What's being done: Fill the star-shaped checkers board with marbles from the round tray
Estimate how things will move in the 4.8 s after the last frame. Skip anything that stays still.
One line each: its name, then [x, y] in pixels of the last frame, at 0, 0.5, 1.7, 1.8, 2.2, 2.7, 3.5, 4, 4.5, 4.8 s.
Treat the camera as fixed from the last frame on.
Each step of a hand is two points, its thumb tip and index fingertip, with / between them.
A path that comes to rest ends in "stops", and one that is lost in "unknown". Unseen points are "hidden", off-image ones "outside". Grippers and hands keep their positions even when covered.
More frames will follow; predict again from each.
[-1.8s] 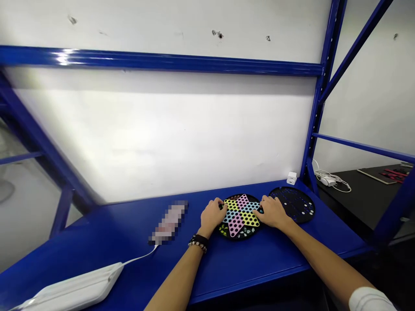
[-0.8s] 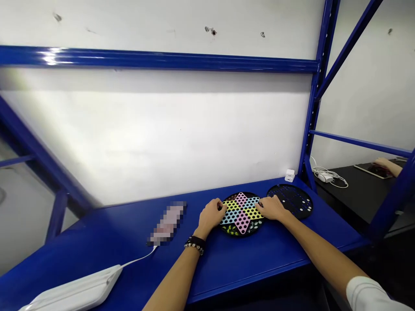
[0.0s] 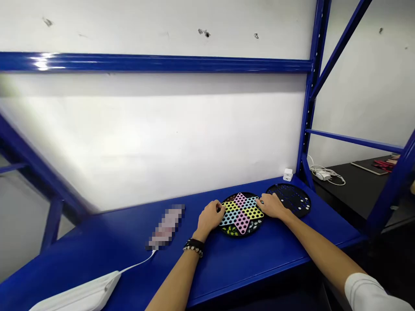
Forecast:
left hand: [223, 206]/[221, 210] [223, 206]/[221, 210] [221, 206]/[220, 210] [221, 206]/[220, 210] [222, 206]/[220, 210] [222, 206]/[221, 210] [227, 208]/[226, 201] [229, 208]/[230, 200] [228, 206]/[225, 208] [231, 208]/[225, 220]
right hand: [256, 197]/[263, 208] [267, 192]/[271, 193] [253, 206]/[263, 213] [252, 207]/[261, 214] [270, 188]/[273, 196] [252, 206]/[259, 211] [253, 211]/[255, 203] [254, 209]/[256, 211] [253, 209]/[254, 204] [255, 207]/[256, 197]

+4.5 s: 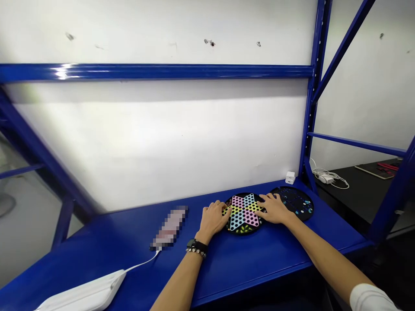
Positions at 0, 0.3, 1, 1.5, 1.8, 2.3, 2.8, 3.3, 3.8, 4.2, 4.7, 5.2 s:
left hand: [230, 208]/[228, 210] [233, 210]/[227, 222] [233, 208]/[229, 219] [234, 209]/[229, 219] [234, 209]/[229, 220] [235, 209]/[229, 219] [235, 209]/[229, 220] [235, 209]/[229, 220] [235, 210]/[229, 220] [235, 209]/[229, 220] [234, 210]/[229, 219] [225, 208]/[228, 208]
right hand: [255, 211]/[256, 206] [257, 209]/[258, 199] [258, 205]/[265, 206] [262, 203]/[266, 209] [263, 203]/[268, 211] [276, 189]/[278, 199] [262, 203]/[266, 203] [260, 204]/[268, 211] [261, 205]/[268, 213] [260, 205]/[268, 214] [263, 194]/[268, 207] [273, 193]/[278, 197]

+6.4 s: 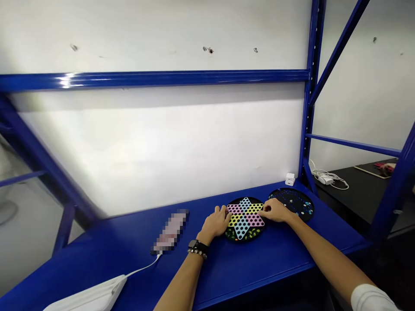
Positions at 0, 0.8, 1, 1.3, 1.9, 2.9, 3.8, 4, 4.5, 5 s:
left hand: [230, 212]/[227, 213] [227, 212]/[226, 221] [225, 209]/[223, 220] [231, 199]/[231, 211] [255, 210]/[254, 208] [231, 206]/[230, 209] [224, 211]/[223, 213] [226, 212]/[227, 206] [230, 208]/[228, 207] [229, 208]/[229, 212]
right hand: [259, 213]/[267, 217] [259, 212]/[267, 216] [259, 208]/[267, 213] [254, 195]/[257, 208] [248, 197]/[249, 212] [258, 208]/[257, 205] [254, 211]/[262, 209] [254, 211]/[262, 211] [253, 213]/[259, 214] [253, 213]/[259, 215]

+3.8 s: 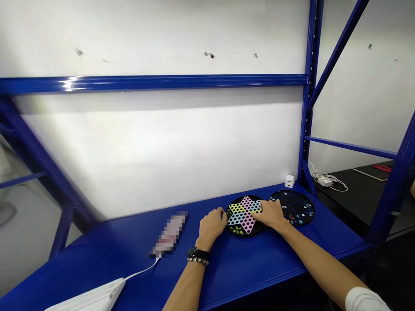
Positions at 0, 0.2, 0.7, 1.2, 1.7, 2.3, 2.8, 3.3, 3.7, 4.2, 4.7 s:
left hand: [224, 213]/[223, 215] [226, 214]/[226, 208] [230, 211]/[227, 210] [228, 211]/[228, 215] [224, 204]/[222, 218] [258, 204]/[256, 211] [262, 209]/[261, 208] [220, 212]/[223, 214] [225, 213]/[224, 220] [224, 207]/[220, 219] [251, 209]/[246, 216]
right hand: [254, 213]/[262, 211] [254, 213]/[261, 213] [253, 215]/[259, 217] [253, 215]/[259, 217] [253, 217]/[257, 218] [256, 194]/[253, 209] [256, 196]/[254, 205] [274, 196]/[276, 202] [270, 198]/[275, 200] [263, 196]/[267, 201] [245, 202]/[249, 219]

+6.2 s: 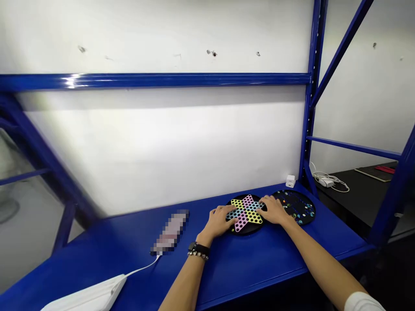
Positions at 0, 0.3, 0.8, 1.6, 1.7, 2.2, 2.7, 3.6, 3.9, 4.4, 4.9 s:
left hand: [236, 218]/[237, 209] [227, 211]/[221, 210] [227, 212]/[225, 213] [225, 209]/[224, 220] [223, 207]/[222, 218] [248, 202]/[248, 211] [256, 213]/[256, 203] [224, 216]/[223, 215] [243, 206]/[243, 204] [248, 212]/[248, 206] [248, 220]/[243, 207]
right hand: [259, 207]/[261, 205] [255, 212]/[260, 212] [256, 215]/[261, 219] [256, 217]/[262, 220] [256, 217]/[262, 220] [249, 199]/[248, 217] [249, 200]/[253, 213] [253, 201]/[253, 208] [250, 202]/[250, 213] [267, 193]/[269, 200] [262, 204]/[264, 201]

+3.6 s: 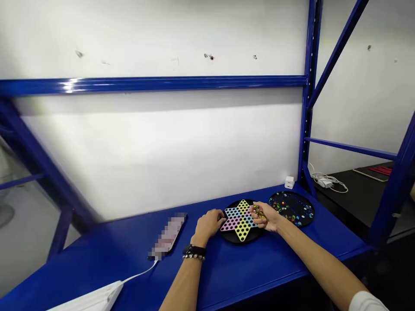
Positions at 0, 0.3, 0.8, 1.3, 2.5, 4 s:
left hand: [224, 218]/[223, 218] [243, 208]/[243, 206] [247, 214]/[247, 208] [248, 222]/[243, 209] [244, 221]/[244, 214] [245, 221]/[245, 215]
right hand: [253, 203]/[253, 210] [250, 204]/[250, 216] [267, 194]/[269, 202] [262, 205]/[264, 203] [253, 215]/[250, 213] [288, 220]/[282, 218]

